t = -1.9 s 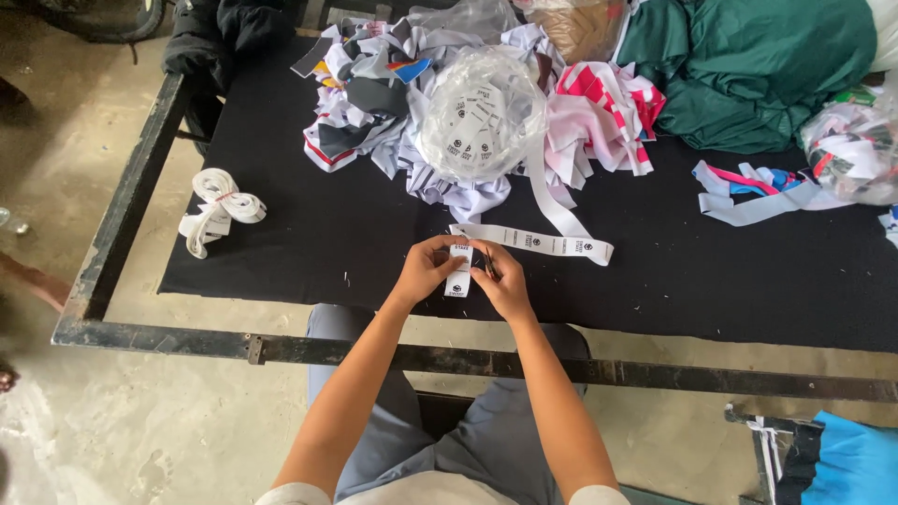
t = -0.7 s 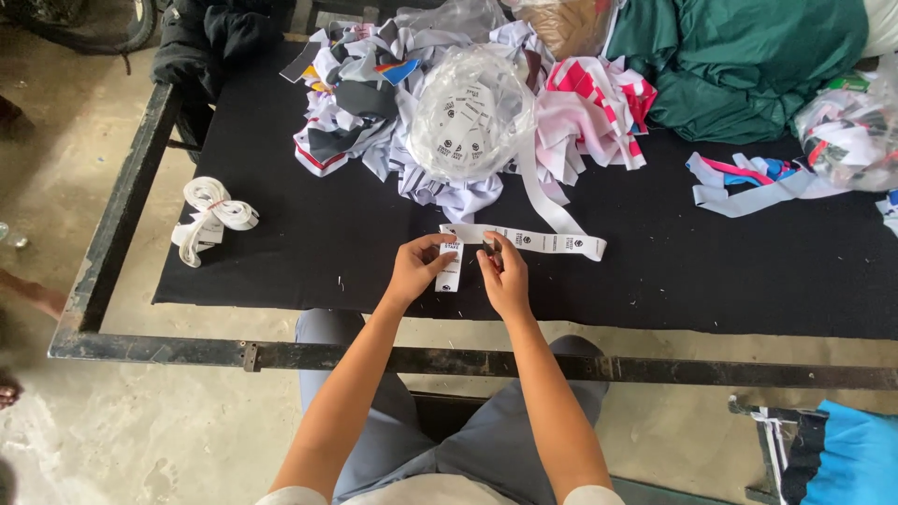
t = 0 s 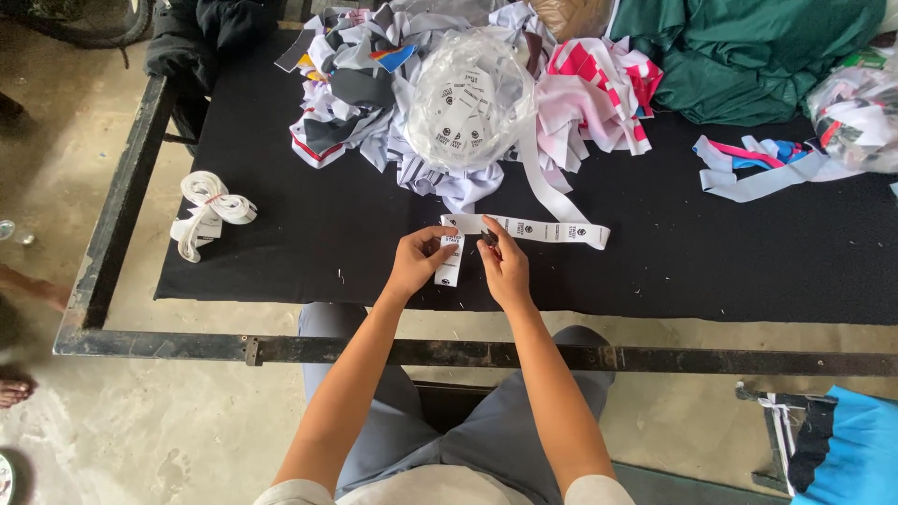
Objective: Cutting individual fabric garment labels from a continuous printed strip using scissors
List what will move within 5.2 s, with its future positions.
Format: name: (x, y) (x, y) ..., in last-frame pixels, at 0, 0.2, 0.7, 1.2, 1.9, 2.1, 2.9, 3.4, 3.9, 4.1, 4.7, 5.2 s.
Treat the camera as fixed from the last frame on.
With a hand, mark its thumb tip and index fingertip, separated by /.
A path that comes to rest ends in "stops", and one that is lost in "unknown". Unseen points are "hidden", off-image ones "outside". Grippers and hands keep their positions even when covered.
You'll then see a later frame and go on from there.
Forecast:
left hand: (455, 249)/(455, 233) (455, 250)/(456, 234) (455, 249)/(456, 234) (453, 250)/(454, 231) (467, 240)/(462, 216) (466, 245)/(462, 221) (476, 253)/(476, 224) stops
right hand: (481, 244)/(484, 219) (482, 245)/(484, 222) (477, 245)/(482, 229) (482, 238)/(492, 220) (497, 231)/(505, 239) (495, 234)/(502, 246) (490, 246)/(494, 254) stops

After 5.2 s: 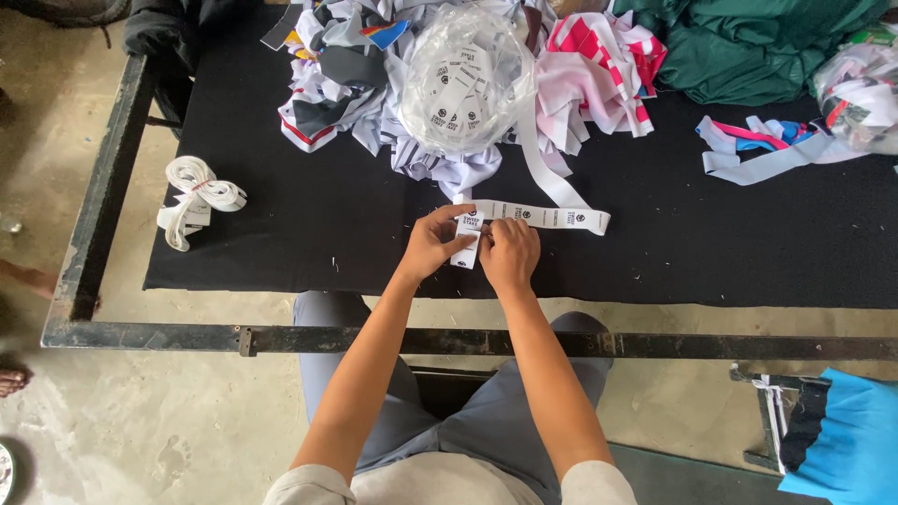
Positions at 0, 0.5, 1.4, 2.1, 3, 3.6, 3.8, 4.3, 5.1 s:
right hand: (486, 233)/(492, 242) (485, 231)/(492, 243) (487, 239)/(490, 238) (490, 238)/(491, 241) (493, 238)/(489, 243) (494, 239)/(489, 242) (494, 239)/(489, 241) (485, 229)/(489, 225) (483, 232)/(483, 226)

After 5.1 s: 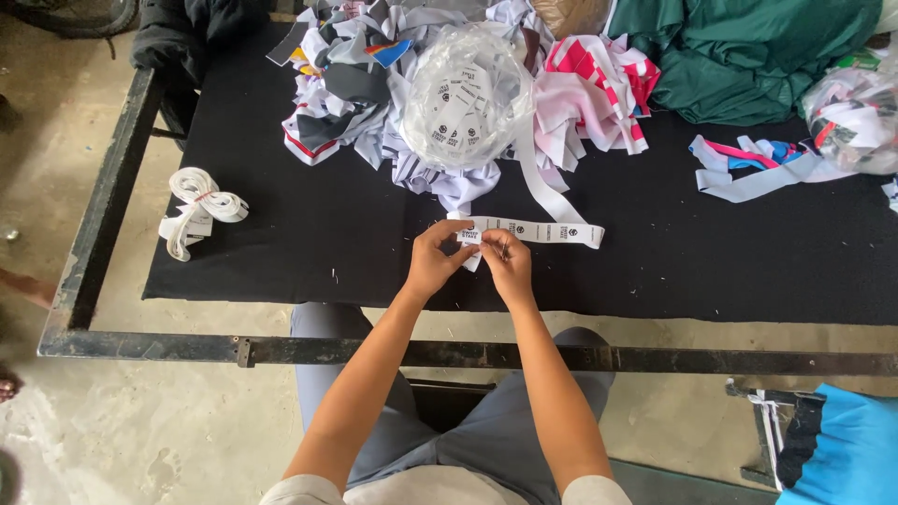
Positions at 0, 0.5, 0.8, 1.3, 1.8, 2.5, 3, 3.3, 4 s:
single white printed label: hidden hidden hidden hidden hidden (471, 261) (469, 255) (473, 250) (477, 236)
left hand: (477, 248)/(472, 224) (477, 251)/(476, 227) (477, 252)/(475, 228) (475, 256)/(473, 228) (467, 247)/(471, 229) (466, 248)/(470, 228) (461, 230)/(463, 216) (474, 249)/(469, 229) (474, 246)/(473, 240)

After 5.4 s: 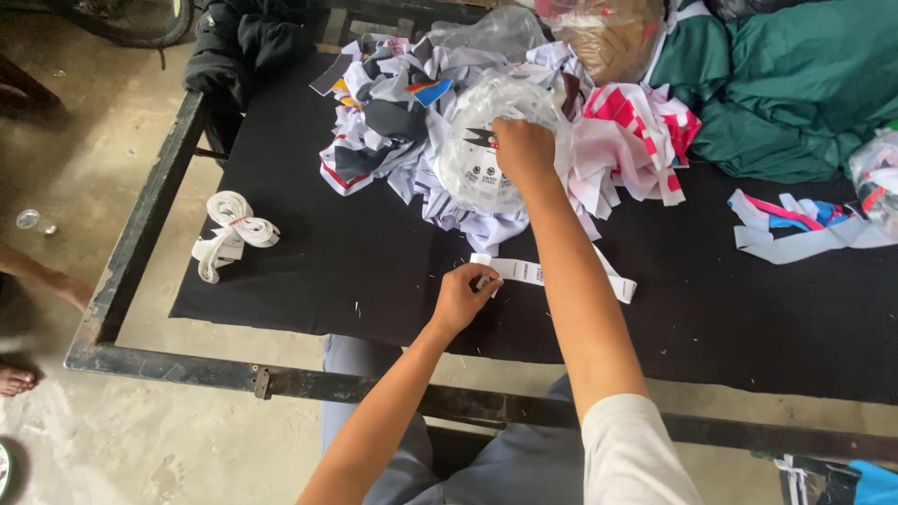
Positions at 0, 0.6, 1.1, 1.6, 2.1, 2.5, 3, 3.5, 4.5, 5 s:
small thread snips with red and green handle: (484, 139) (501, 242) (511, 302) (518, 304) (535, 304) (530, 309) (547, 304) (598, 306) (550, 303) (578, 304)
white printed label strip: (533, 274) (576, 280) (567, 286) (566, 287) (568, 287) (571, 291) (548, 274) (529, 272) (524, 276) (538, 277)
left hand: (499, 282)/(496, 278) (481, 272)/(481, 265) (491, 286)/(488, 270) (489, 289)/(486, 263) (492, 292)/(487, 262) (501, 299)/(502, 269) (477, 274)/(472, 249) (375, 262)/(357, 251) (492, 286)/(496, 265) (489, 287)/(494, 267)
right hand: (503, 143)/(499, 141) (503, 244)/(493, 228) (503, 294)/(500, 275) (507, 294)/(503, 270) (529, 285)/(519, 268) (519, 294)/(511, 268) (543, 283)/(545, 256) (601, 290)/(612, 267) (536, 290)/(546, 259) (561, 292)/(542, 273)

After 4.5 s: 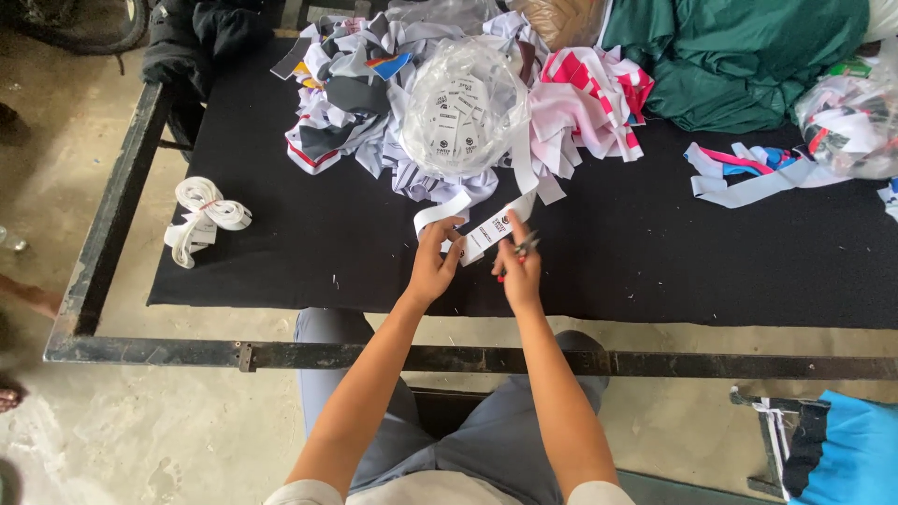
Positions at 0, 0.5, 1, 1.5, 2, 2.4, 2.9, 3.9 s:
small thread snips with red and green handle: (519, 254) (546, 253) (550, 252) (488, 264) (484, 257) (557, 254) (537, 248) (484, 258)
white printed label strip: (492, 230) (506, 232) (498, 227) (500, 207) (519, 231) (519, 245) (501, 257) (521, 253)
left hand: (461, 241)/(463, 220) (460, 243)/(462, 223) (460, 244)/(462, 223) (448, 238)/(449, 215) (466, 242)/(464, 219) (466, 242)/(463, 227) (438, 225)/(438, 219) (456, 231)/(457, 227)
right hand: (505, 242)/(511, 213) (529, 243)/(510, 227) (536, 243)/(526, 217) (477, 258)/(476, 225) (478, 256)/(478, 227) (552, 240)/(580, 218) (528, 238)/(536, 221) (472, 258)/(460, 236)

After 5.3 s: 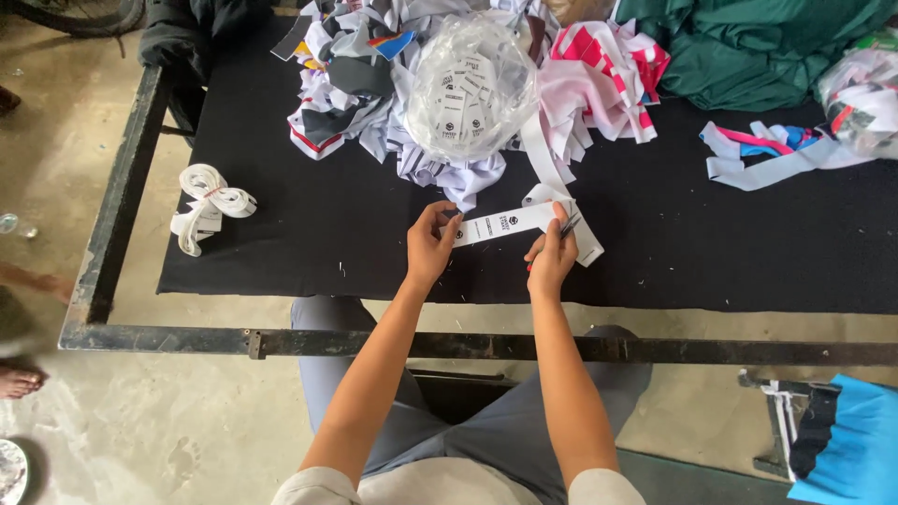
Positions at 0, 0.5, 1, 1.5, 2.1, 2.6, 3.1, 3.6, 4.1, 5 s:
small thread snips with red and green handle: (560, 234) (538, 238) (472, 257) (483, 252) (496, 246) (575, 244) (544, 236) (477, 268) (562, 247) (538, 260)
white printed label strip: (518, 220) (512, 226) (514, 226) (517, 217) (522, 219) (529, 228) (513, 226) (530, 198) (532, 225) (508, 211)
left hand: (457, 218)/(453, 208) (459, 218)/(458, 211) (455, 216)/(451, 203) (457, 214)/(455, 208) (472, 229)/(466, 218) (466, 231)/(468, 223) (425, 205)/(429, 198) (461, 222)/(454, 203) (455, 225)/(453, 205) (470, 242)/(465, 251)
right hand: (556, 222)/(555, 203) (534, 225)/(535, 209) (470, 253)/(459, 228) (480, 247)/(473, 217) (489, 238)/(487, 210) (569, 221)/(585, 195) (530, 225)/(546, 211) (457, 265)/(462, 220) (548, 229)/(563, 200) (546, 230)/(539, 200)

